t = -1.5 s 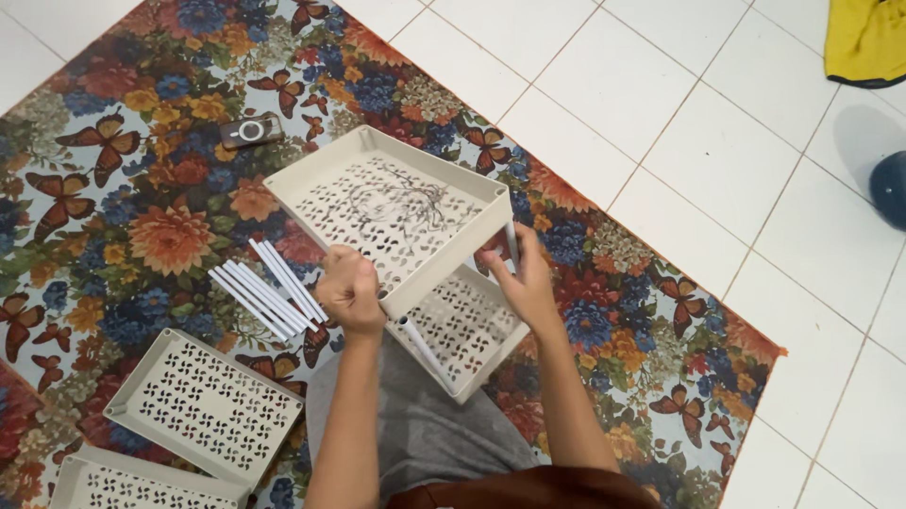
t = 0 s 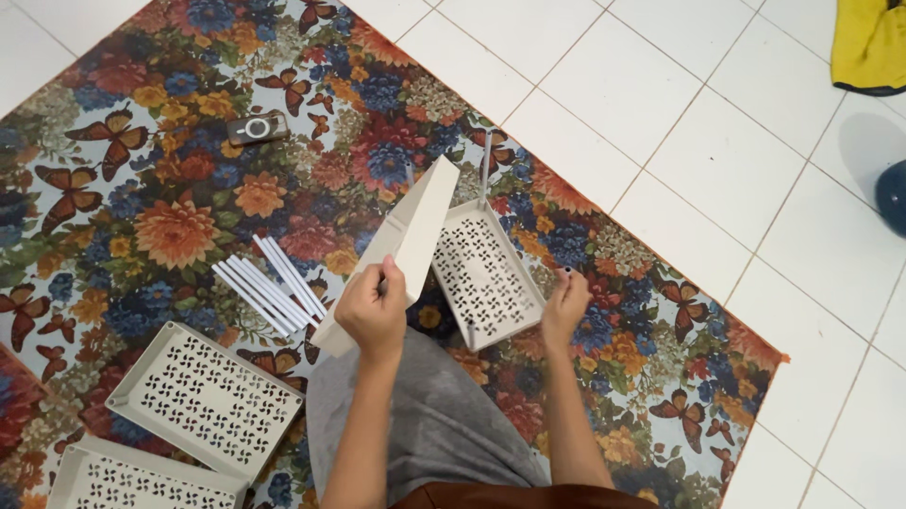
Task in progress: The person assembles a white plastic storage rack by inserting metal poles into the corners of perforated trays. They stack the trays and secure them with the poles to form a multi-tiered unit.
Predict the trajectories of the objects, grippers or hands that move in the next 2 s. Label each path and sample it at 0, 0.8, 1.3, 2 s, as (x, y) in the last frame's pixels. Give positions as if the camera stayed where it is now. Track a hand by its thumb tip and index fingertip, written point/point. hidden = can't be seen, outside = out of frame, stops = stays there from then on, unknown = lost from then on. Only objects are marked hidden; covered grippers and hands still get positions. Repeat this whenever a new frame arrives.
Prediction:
white perforated tray holding wire hooks: (396, 252) (317, 317) (234, 400) outside
left hand: (390, 258)/(388, 279) (360, 330)/(355, 350) outside outside
right hand: (562, 273)/(557, 272) (389, 312)/(396, 284) (303, 404)/(299, 361) (291, 497)/(276, 459)

